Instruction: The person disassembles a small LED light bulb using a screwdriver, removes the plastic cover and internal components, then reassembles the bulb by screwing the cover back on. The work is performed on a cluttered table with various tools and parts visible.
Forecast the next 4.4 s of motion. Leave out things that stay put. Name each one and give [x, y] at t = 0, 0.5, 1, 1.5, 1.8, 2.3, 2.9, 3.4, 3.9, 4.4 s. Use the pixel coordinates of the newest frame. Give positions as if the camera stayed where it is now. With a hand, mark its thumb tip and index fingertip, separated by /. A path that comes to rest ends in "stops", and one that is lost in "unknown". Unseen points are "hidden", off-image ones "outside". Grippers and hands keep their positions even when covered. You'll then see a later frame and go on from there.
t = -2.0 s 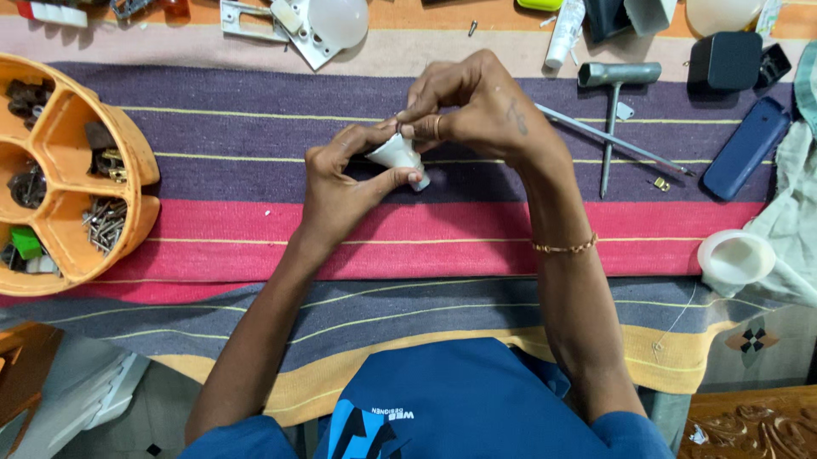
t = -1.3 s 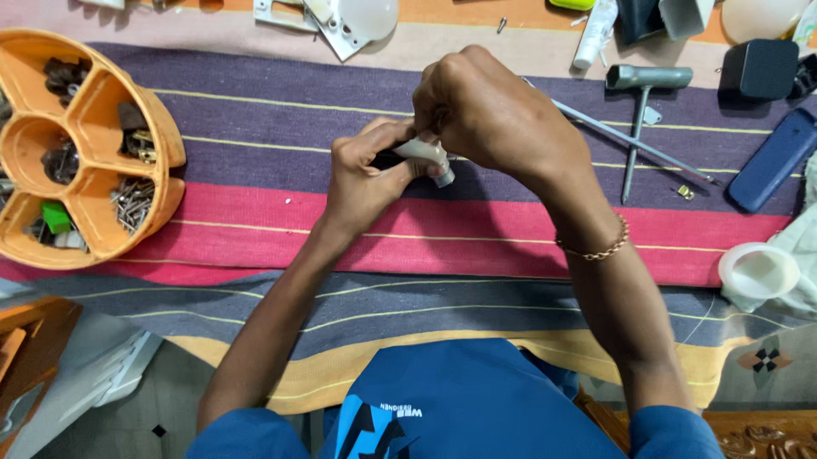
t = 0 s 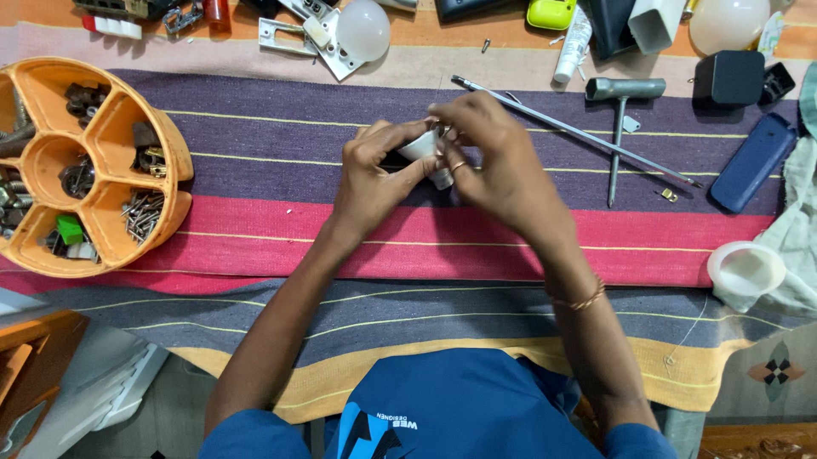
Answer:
white LED bulb body: [425, 154] [433, 151] [434, 151] [430, 148] [426, 148] [452, 148] [467, 166] [448, 178] [443, 179] [436, 174]
left hand: [435, 164]/[429, 126] [445, 175]/[437, 116] [441, 172]/[436, 119] [427, 175]/[432, 118] [435, 173]/[432, 120] [471, 188]/[467, 124] [477, 202]/[480, 122] [435, 152]/[457, 118] [427, 150]/[446, 154] [419, 137]/[441, 153]
right hand: [441, 150]/[431, 113] [439, 142]/[446, 119] [434, 137]/[450, 137] [427, 142]/[442, 137] [423, 145]/[444, 131] [476, 175]/[490, 127] [471, 203]/[478, 166] [439, 212]/[450, 199] [436, 204]/[444, 202] [425, 201]/[453, 216]

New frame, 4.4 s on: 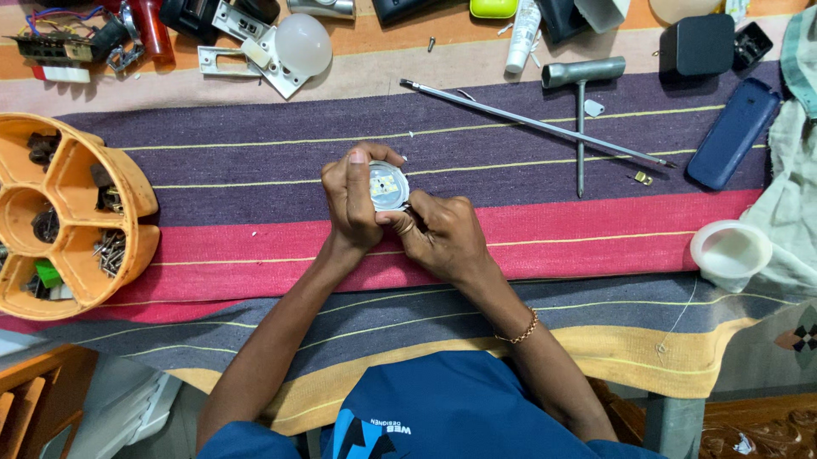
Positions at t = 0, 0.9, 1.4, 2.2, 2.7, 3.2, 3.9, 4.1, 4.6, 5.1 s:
white LED bulb body: [387, 187] [390, 176] [391, 208] [406, 172] [372, 178] [348, 165] [339, 171] [342, 172] [341, 169] [329, 167]
long metal screwdriver shaft: [537, 124] [537, 124] [537, 124] [537, 124] [537, 124] [520, 126] [456, 261] [457, 265] [494, 285] [438, 265]
small metal washer: hidden [415, 194] [425, 191] [435, 153] [433, 327] stops
left hand: [359, 154]/[394, 164] [362, 143]/[401, 153] [398, 140]/[402, 193] [339, 141]/[397, 132] [373, 153]/[383, 155] [342, 126]/[352, 142] [328, 123]/[321, 166] [340, 129]/[322, 170] [355, 139]/[334, 165] [343, 119]/[332, 162]
right hand: [381, 215]/[415, 226] [392, 210]/[408, 216] [409, 202]/[416, 207] [426, 184]/[433, 152] [425, 191]/[435, 162] [512, 128]/[517, 119] [455, 278]/[453, 256] [460, 280]/[454, 259] [467, 295]/[460, 246] [425, 289]/[431, 243]

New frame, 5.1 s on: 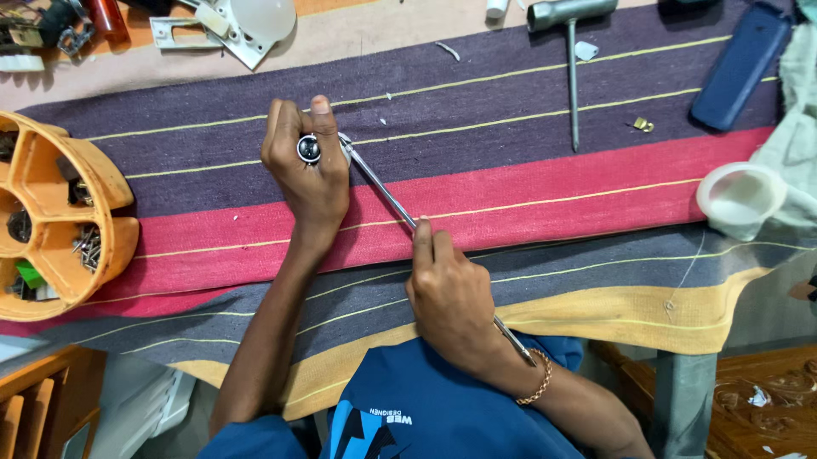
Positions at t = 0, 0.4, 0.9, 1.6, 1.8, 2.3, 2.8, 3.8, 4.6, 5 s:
white LED bulb body: [311, 149] [308, 151] [329, 154] [330, 159] [338, 165] [335, 160] [319, 165] [303, 162] [332, 167] [327, 166]
long metal screwdriver shaft: [434, 246] [435, 244] [449, 238] [463, 217] [476, 202] [471, 238] [439, 256] [433, 260] [472, 250] [469, 249]
left hand: [322, 97]/[315, 144] [311, 105]/[325, 154] [309, 109]/[325, 159] [331, 112]/[332, 167] [337, 123]/[335, 175] [343, 118]/[337, 156] [266, 104]/[279, 160] [237, 95]/[250, 144] [378, 152]/[355, 182] [369, 136]/[358, 177]
right hand: [421, 271]/[426, 224] [431, 261]/[425, 216] [450, 255]/[439, 212] [449, 222]/[448, 191] [459, 210]/[458, 179] [454, 240]/[456, 213] [433, 268]/[428, 239] [428, 268]/[426, 248] [473, 261]/[446, 230] [470, 261]/[451, 235]

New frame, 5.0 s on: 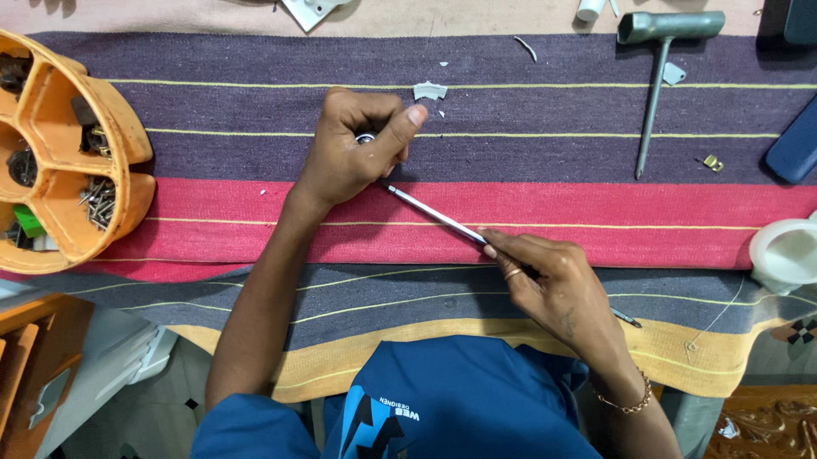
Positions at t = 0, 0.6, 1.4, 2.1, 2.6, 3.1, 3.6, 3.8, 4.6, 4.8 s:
white LED bulb body: [366, 140] [381, 152] [377, 154] [360, 121] [335, 161] [361, 125] [379, 175] [394, 176] [404, 192] [412, 200]
long metal screwdriver shaft: [509, 252] [517, 241] [580, 210] [610, 75] stops
small metal washer: [450, 305] [450, 305] [450, 305] hidden hidden [474, 143] [413, 158] [420, 163] [421, 170] [426, 169]
left hand: [420, 113]/[398, 157] [353, 81]/[375, 122] [351, 70]/[365, 118] [360, 105]/[361, 56] [347, 187]/[335, 137] [387, 161]/[351, 104] [420, 179]/[385, 139] [419, 185]/[395, 140] [436, 196]/[409, 157] [443, 205]/[416, 163]
right hand: [503, 262]/[485, 232] [521, 259]/[487, 221] [507, 216]/[492, 196] [571, 139]/[557, 130] [466, 328]/[442, 313] [484, 149]/[483, 136] [425, 171]/[430, 159] [428, 175]/[436, 163] [429, 193]/[430, 177] [435, 183]/[435, 166]

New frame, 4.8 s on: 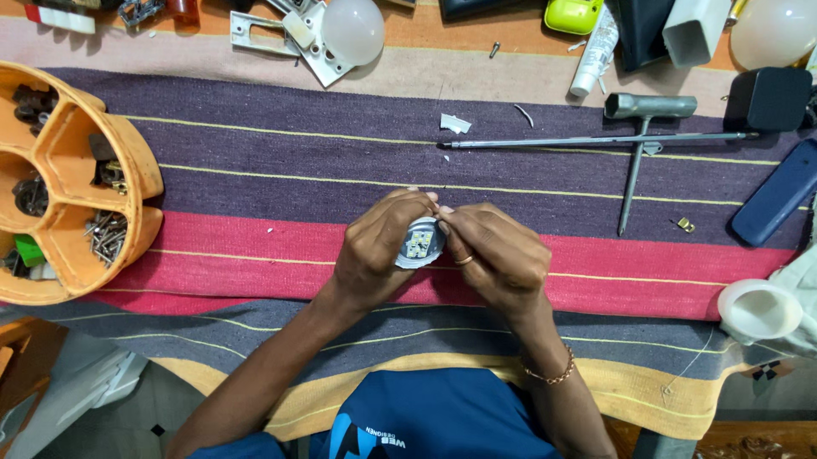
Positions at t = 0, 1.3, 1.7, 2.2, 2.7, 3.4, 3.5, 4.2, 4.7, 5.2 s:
white LED bulb body: [420, 242] [424, 232] [421, 231] [421, 236] [426, 240] [413, 230] [413, 231] [405, 222] [395, 225] [367, 196]
small metal washer: [439, 217] [452, 216] [445, 215] [446, 222] [454, 223] [448, 217] [447, 213] [447, 214] [442, 213] [441, 210]
left hand: [447, 246]/[427, 210] [446, 234]/[426, 201] [445, 232]/[423, 200] [448, 241]/[429, 202] [451, 257]/[441, 213] [444, 255]/[424, 203] [443, 259]/[425, 204] [435, 265]/[432, 199] [419, 278]/[424, 201] [321, 187]/[386, 170]
right hand: [444, 228]/[444, 213] [456, 224]/[460, 212] [448, 226]/[453, 213] [450, 234]/[450, 221] [456, 222]/[456, 211] [461, 219]/[461, 212] [458, 220]/[461, 207] [452, 222]/[458, 212] [447, 221]/[453, 206] [445, 219]/[448, 205]

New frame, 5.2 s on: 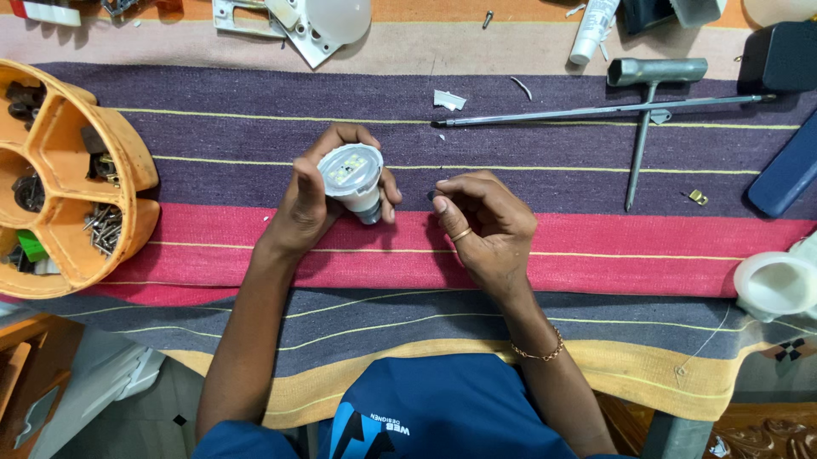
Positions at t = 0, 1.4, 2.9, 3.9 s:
white LED bulb body: [354, 179] [372, 203] [376, 209] [325, 177]
long metal screwdriver shaft: [603, 111] [603, 111] [603, 111] [543, 247]
small metal washer: [434, 193] [417, 176] stops
left hand: [300, 169]/[375, 151] [331, 200]/[396, 180] [346, 206]/[399, 189] [257, 143]/[349, 161]
right hand: [438, 201]/[441, 187] [429, 203]/[432, 190] [430, 198]/[430, 184] [508, 253]/[490, 224]

